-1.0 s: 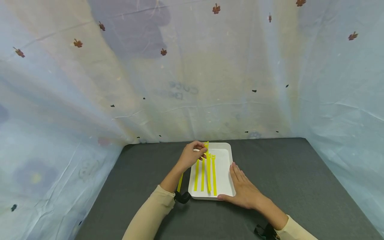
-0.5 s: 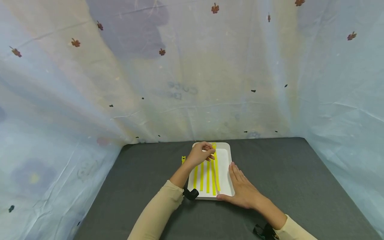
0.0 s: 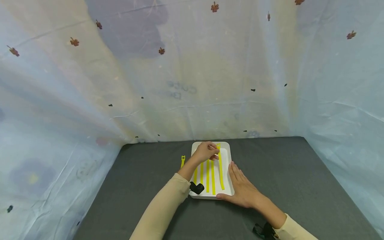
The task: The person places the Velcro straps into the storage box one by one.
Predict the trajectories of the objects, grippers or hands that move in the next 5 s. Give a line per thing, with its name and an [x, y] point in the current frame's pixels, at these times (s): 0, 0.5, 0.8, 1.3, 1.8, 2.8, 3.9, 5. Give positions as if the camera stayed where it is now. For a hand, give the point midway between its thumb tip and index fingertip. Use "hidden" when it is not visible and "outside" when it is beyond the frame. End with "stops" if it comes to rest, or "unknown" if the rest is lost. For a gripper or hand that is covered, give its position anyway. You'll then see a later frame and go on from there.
yellow Velcro strap: [221, 167] [226, 171] stops
left hand: [217, 151] [220, 156] [220, 157] [222, 158] [221, 158] [208, 152] [183, 155] [179, 162]

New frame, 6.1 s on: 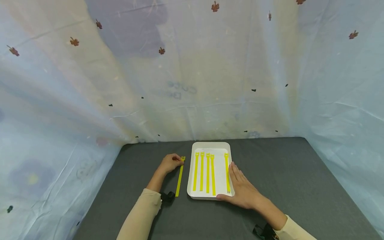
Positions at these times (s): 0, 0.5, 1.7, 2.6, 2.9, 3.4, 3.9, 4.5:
yellow Velcro strap: [180, 176] [180, 175] [180, 168] [188, 158] [192, 159] [203, 162] [211, 164] [216, 166]
left hand: [179, 163] [178, 162] [178, 151] [184, 141] [189, 141] [199, 143] [207, 146] [212, 149]

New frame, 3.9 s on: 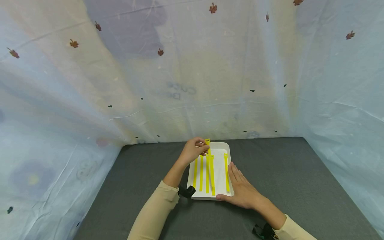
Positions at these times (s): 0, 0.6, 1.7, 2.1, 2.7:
yellow Velcro strap: [211, 164] [215, 166] [220, 172] stops
left hand: [206, 146] [211, 150] [215, 157] stops

